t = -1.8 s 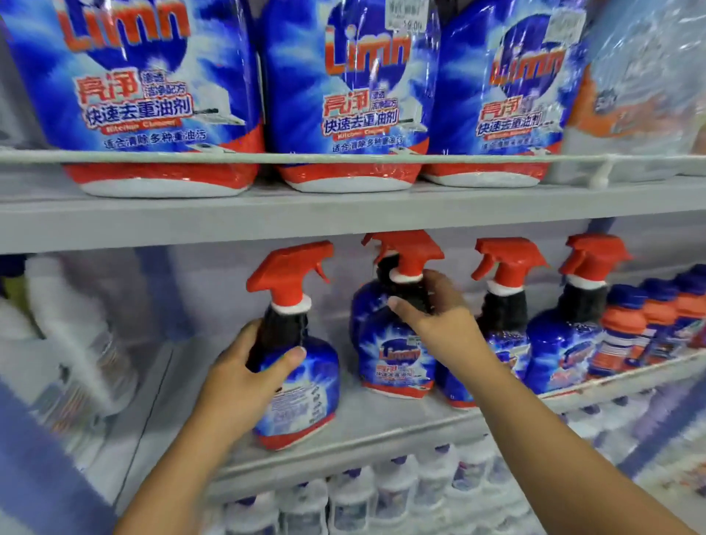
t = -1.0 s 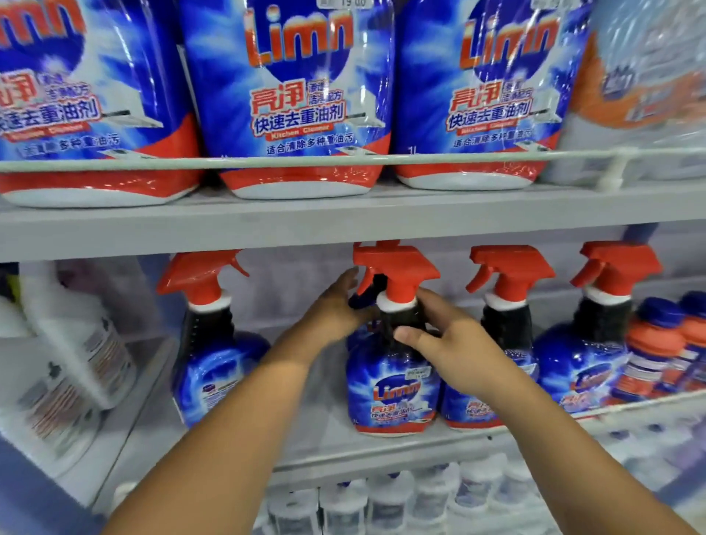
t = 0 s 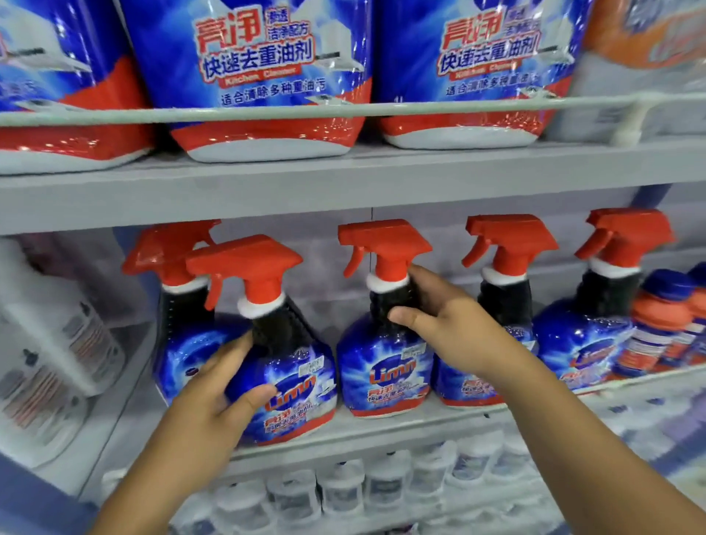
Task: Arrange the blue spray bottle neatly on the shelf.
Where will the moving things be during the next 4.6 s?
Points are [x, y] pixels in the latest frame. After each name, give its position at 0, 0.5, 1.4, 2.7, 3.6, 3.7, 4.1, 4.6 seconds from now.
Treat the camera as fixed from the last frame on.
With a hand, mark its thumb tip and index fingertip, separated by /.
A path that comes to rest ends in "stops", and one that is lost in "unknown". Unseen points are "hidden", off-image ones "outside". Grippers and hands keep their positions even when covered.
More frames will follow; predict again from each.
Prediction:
blue spray bottle with red trigger: [190, 336] [190, 336] [151, 359] [170, 371] [178, 372] stops
blue spray bottle with red trigger: [384, 342] [389, 349] [393, 347] [385, 349] [383, 358] [388, 355] [395, 363] [406, 373]
blue spray bottle with red trigger: [502, 329] [502, 329] [502, 329] [502, 329] [502, 329] [502, 329] [502, 329] [492, 341]
left hand: [274, 383]/[265, 330] [270, 385]/[271, 331] [179, 320]/[109, 334] [199, 345]/[168, 333] [188, 379]/[156, 340] [186, 380]/[157, 342] [183, 381]/[159, 351] [175, 390]/[149, 366]
right hand: [394, 311]/[385, 269] [399, 313]/[389, 268] [397, 318]/[394, 286] [264, 340]/[281, 308] [386, 325]/[412, 281] [381, 334]/[394, 288] [381, 330]/[392, 290] [466, 349]/[509, 290]

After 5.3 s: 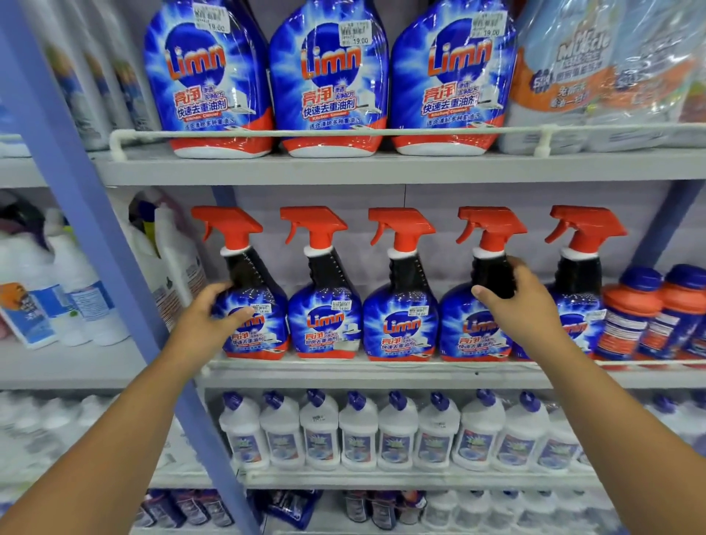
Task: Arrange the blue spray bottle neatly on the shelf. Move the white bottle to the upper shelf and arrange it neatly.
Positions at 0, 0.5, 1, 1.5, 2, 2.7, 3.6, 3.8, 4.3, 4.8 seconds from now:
blue spray bottle with red trigger: [249, 300] [259, 314] [259, 314] [259, 314] [259, 314] [259, 314] hidden hidden hidden hidden
white bottle with blue label: [50, 291] [50, 291] [50, 291] [50, 291] [48, 285] [42, 295] outside outside outside outside
white bottle with blue label: [88, 290] [88, 290] [88, 290] [88, 290] [86, 284] [91, 292] outside outside outside outside
left hand: [253, 307]/[241, 284] [204, 334]/[172, 317] outside outside [53, 311]/[42, 284] [51, 315]/[37, 293] outside outside outside outside
right hand: [477, 285]/[496, 260] [344, 328]/[369, 294] [75, 400]/[100, 363] [12, 350]/[46, 320] [56, 304]/[94, 282] [58, 315]/[91, 292] outside outside outside outside

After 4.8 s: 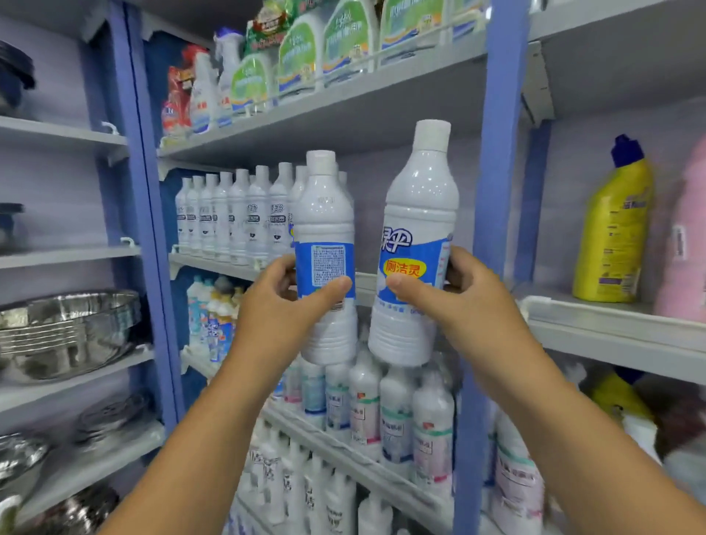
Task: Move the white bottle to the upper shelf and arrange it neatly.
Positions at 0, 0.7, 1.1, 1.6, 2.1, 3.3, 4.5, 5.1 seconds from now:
white bottle with blue label: [324, 260] [351, 197] [374, 225] [367, 227] [358, 226] [353, 228] [342, 224] [344, 225]
white bottle with blue label: [414, 247] [404, 191] [419, 226] [414, 227] [408, 226] [385, 226] stops
left hand: [344, 281]/[324, 258] [363, 205]/[348, 197] [387, 233]/[368, 226] [364, 159]/[356, 152] [362, 167]/[366, 163] [371, 168]/[365, 168] [363, 174]/[349, 174] [365, 174]/[354, 178]
right hand: [394, 280]/[403, 257] [379, 209]/[397, 197] [394, 237]/[414, 231] [399, 174]/[438, 170] [391, 182]/[411, 179] [377, 172]/[391, 173] [377, 174]/[394, 180] [371, 191]/[386, 192]

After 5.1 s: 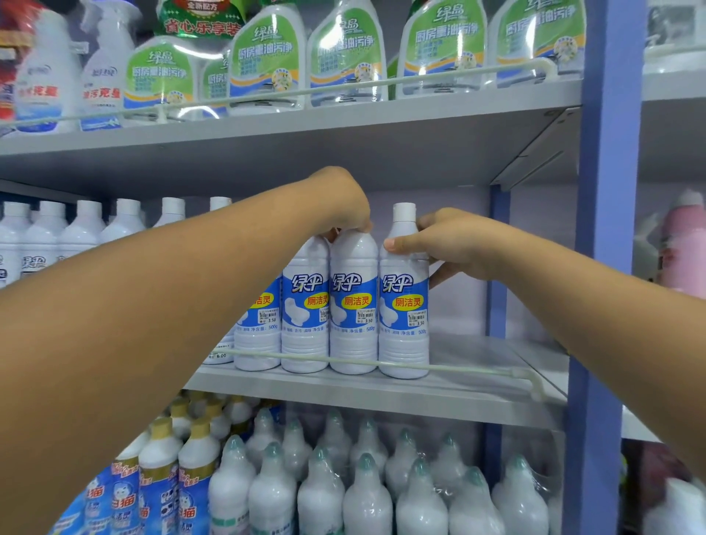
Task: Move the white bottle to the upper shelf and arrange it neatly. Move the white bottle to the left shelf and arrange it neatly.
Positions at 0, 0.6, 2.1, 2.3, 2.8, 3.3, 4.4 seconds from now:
left hand: [375, 225]/[350, 228] [375, 224]/[353, 221] outside outside outside outside outside
right hand: [385, 247]/[395, 248] [384, 243]/[396, 246] outside outside outside outside outside

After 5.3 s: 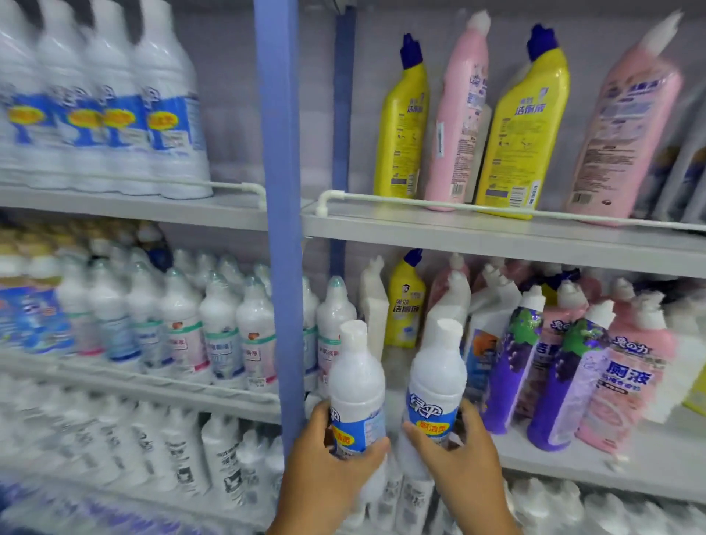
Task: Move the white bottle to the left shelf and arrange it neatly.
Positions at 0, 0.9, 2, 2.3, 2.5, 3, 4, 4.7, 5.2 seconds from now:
white bottle with blue label: [356, 410] [74, 54] [228, 111] [227, 114] [227, 114] [205, 111] hidden [204, 112] [200, 110]
white bottle with blue label: [432, 397] [311, 63] [324, 116] [319, 116] [319, 116] [319, 116] [312, 122] [263, 116] [263, 116]
left hand: [385, 449]/[355, 410] [113, 97]/[101, 86] [262, 133]/[225, 125] [228, 28]/[190, 2] outside [221, 6]/[214, 11] [297, 8]/[285, 13] outside/[258, 11] [201, 1]/[214, 8]
right hand: [402, 432]/[432, 401] [255, 137]/[300, 99] [296, 139]/[314, 132] [320, 64]/[327, 102] outside outside [341, 114]/[357, 127] outside outside

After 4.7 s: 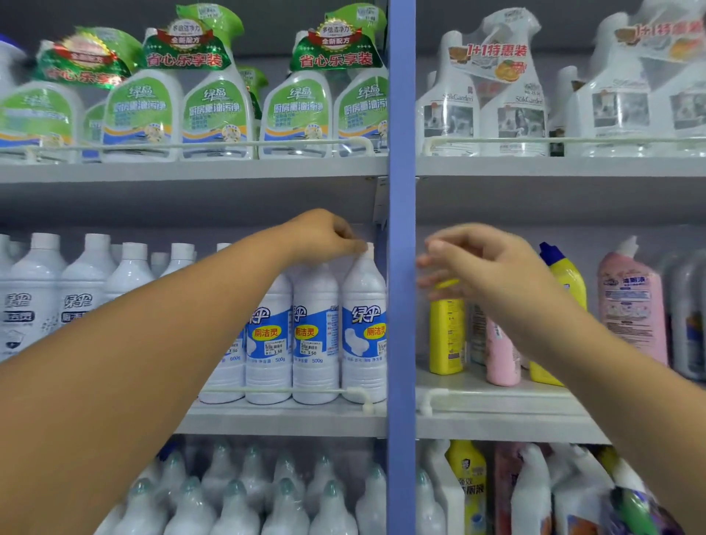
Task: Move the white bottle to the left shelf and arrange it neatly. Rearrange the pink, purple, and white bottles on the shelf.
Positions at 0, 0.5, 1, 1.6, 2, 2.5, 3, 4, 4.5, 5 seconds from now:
left hand: [366, 244]/[354, 248] [318, 248]/[320, 248] [321, 249]/[314, 255] [326, 247]/[312, 256] [328, 248]/[311, 257] [328, 247]/[310, 259] [328, 250]/[311, 258] [244, 299]/[211, 270] outside outside
right hand: [431, 251]/[423, 254] [340, 224]/[346, 237] [358, 247]/[367, 247] [362, 243]/[364, 249] [362, 241]/[366, 248] [358, 241]/[368, 243] [355, 244]/[366, 246] [287, 323]/[318, 285] outside outside

